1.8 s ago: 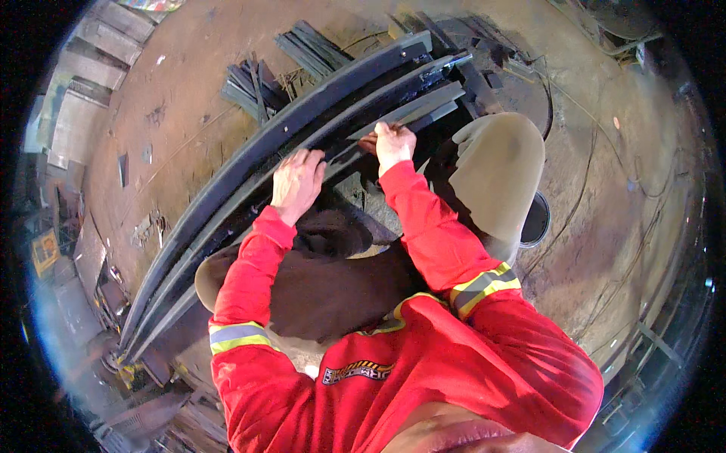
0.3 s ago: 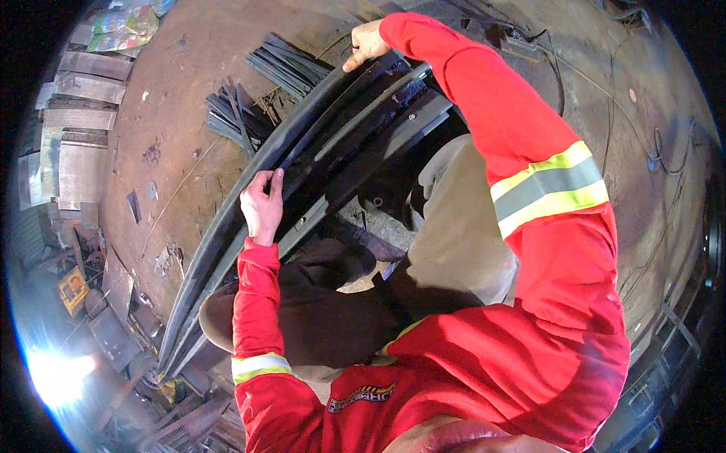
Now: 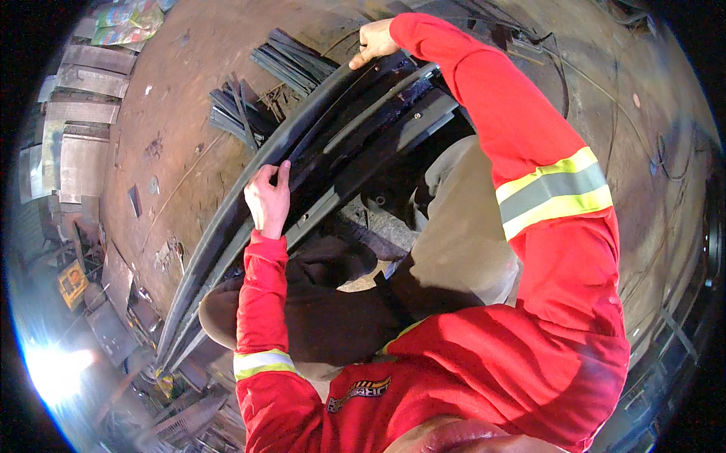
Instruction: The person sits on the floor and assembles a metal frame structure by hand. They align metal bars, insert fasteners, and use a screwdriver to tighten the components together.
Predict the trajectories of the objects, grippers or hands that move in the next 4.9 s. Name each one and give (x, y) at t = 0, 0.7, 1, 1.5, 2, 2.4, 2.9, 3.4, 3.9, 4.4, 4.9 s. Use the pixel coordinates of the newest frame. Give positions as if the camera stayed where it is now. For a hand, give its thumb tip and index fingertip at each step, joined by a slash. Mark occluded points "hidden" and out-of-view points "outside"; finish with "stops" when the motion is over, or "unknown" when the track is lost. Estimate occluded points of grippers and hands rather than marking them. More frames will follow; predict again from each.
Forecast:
long dark metal angle bar with bolts: (273, 151) (241, 200) (240, 197) (243, 193) (247, 187) (245, 187) (239, 199) stops
long dark metal bar with end pin: (302, 170) (302, 170) (302, 170) (302, 170) (302, 170) (280, 168) (277, 192) (267, 181) (233, 182) (220, 192) (215, 209)
left hand: (285, 163)/(277, 174) (264, 186)/(256, 186) (262, 180)/(254, 185) (255, 178)/(240, 174) (264, 175)/(260, 162) (272, 180)/(263, 168) (287, 199)/(280, 188) (281, 197)/(276, 187) (273, 195)/(266, 182) (269, 199)/(258, 187) (261, 208)/(251, 198)
right hand: (347, 70)/(380, 54) (362, 86)/(369, 54) (363, 85)/(371, 54) (365, 85)/(372, 54) (358, 85)/(364, 54) (371, 82)/(371, 56) (404, 93)/(396, 79) (384, 109)/(384, 85) (565, 227)/(565, 226) (511, 208)/(512, 208) (510, 206)/(510, 209)

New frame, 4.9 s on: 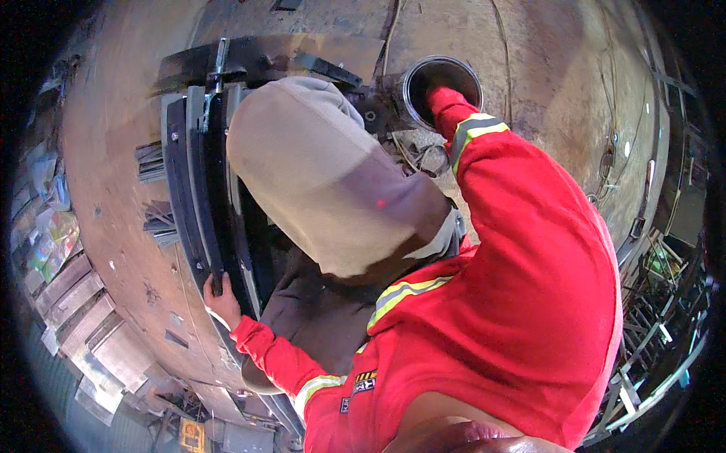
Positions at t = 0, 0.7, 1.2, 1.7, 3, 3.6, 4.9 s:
long dark metal bar with end pin: (219, 292) (219, 286) (221, 284) (226, 271) (222, 286) stops
left hand: (223, 274)/(213, 273) (225, 268)/(217, 268) (225, 267)/(218, 268) (231, 255)/(224, 255) (226, 267)/(218, 270) stops
right hand: (424, 93)/(431, 95) (440, 94)/(444, 92) (442, 98)/(447, 95) (480, 98)/(481, 88) (440, 102)/(444, 100) (441, 104)/(444, 102) (442, 107)/(447, 106)

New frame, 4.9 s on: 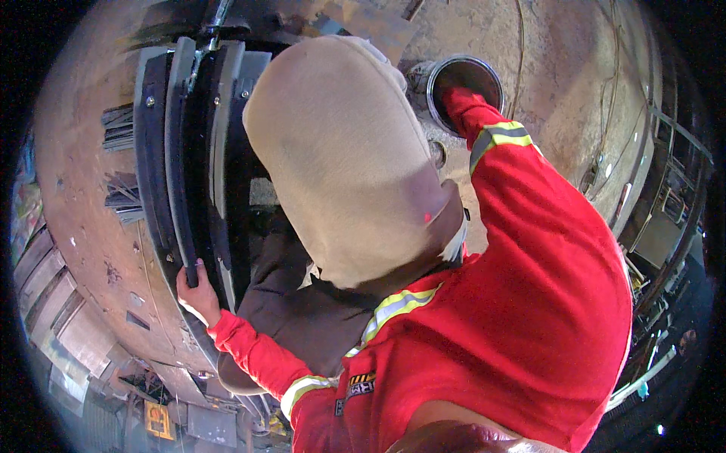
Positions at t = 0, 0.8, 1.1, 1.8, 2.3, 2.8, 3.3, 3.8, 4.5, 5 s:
long dark metal bar with end pin: (194, 282) (193, 282) (194, 279) (199, 298) stops
small metal nut: hidden hidden hidden hidden hidden (244, 216) (239, 222) (224, 248) (214, 233) (214, 239)
small metal washers: hidden hidden hidden hidden hidden (236, 254) (226, 262) (217, 270) hidden hidden
left hand: (197, 261)/(189, 263) (198, 261)/(188, 264) (196, 267)/(182, 262) (234, 248)/(245, 242) (228, 238)/(238, 231) (219, 259)/(216, 228) (200, 287)/(199, 270) (218, 266)/(207, 264) (212, 255)/(207, 258) (199, 270)/(202, 276)
right hand: (440, 97)/(444, 96) (436, 96)/(443, 93) (445, 86)/(453, 83) (265, 246)/(258, 243) (262, 240)/(249, 231) (240, 214)/(214, 206) (239, 220)/(220, 219) (216, 247)/(213, 238) (211, 226)/(206, 230) (204, 235)/(202, 232)

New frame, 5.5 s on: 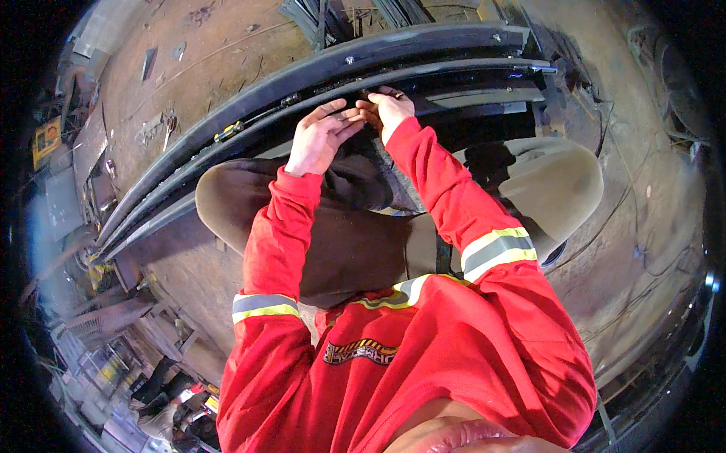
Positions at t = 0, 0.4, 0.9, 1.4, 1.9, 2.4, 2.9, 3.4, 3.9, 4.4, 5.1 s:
left hand: (338, 119)/(345, 104) (347, 118)/(354, 97) (329, 108)/(338, 96) (351, 94)/(346, 75) (354, 93)/(349, 82) (356, 93)/(350, 83) (357, 94)/(354, 80) (356, 94)/(355, 79) (350, 95)/(347, 81) unknown
right hand: (371, 94)/(380, 89) (365, 120)/(356, 108) (366, 119)/(367, 112) (376, 103)/(374, 99) (362, 97)/(366, 94) (362, 93)/(366, 92) (362, 94)/(366, 93) (365, 91)/(361, 98) stops

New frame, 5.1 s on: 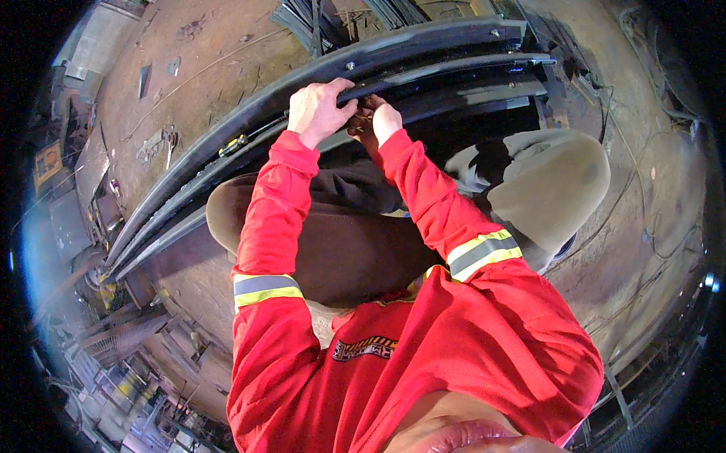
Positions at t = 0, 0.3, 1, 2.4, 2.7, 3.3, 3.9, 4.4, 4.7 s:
long dark metal bar with end pin: (318, 106) (318, 107) (316, 106) (310, 113) (309, 102) (362, 79) (375, 73) (371, 78) (372, 82)
left hand: (352, 101)/(348, 87) (352, 101)/(348, 88) (352, 101)/(350, 85) (349, 104)/(353, 85) (351, 104)/(349, 85) (481, 56)/(472, 32) (486, 55)/(477, 38) stops
right hand: (373, 94)/(359, 100) (372, 94)/(357, 101) (368, 96)/(358, 100) (357, 93)/(345, 90) (353, 100)/(344, 112) (536, 214)/(535, 212) (519, 217)/(520, 218) stops

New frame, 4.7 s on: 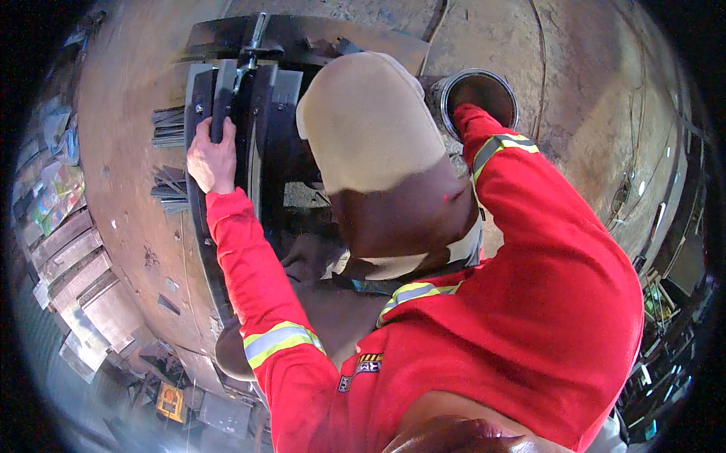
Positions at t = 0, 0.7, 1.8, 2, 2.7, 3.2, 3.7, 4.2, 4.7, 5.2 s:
long dark metal bar with end pin: (222, 239) (225, 261) (223, 267) (222, 268) (221, 268) (223, 268) (223, 268) (223, 268) (227, 255) (228, 256)
small metal fastener: hidden hidden hidden (268, 80) (250, 81) (250, 75) (203, 122) (214, 123) (252, 88) (245, 91)
left hand: (226, 119)/(211, 121) (231, 117)/(214, 119) (234, 114)/(218, 99) (236, 111)/(222, 94) (236, 115)/(222, 98) (185, 131)/(182, 120) (179, 148)/(167, 120) (201, 129)/(189, 102) (235, 107)/(219, 95) (234, 108)/(219, 97)
right hand: (460, 112)/(464, 110) (468, 112)/(471, 108) (337, 77)/(338, 68) (267, 91)/(264, 84) (246, 94)/(246, 83) (243, 93)/(246, 74) (215, 126)/(206, 117) (222, 121)/(216, 114) (249, 90)/(251, 85) (243, 96)/(248, 87)

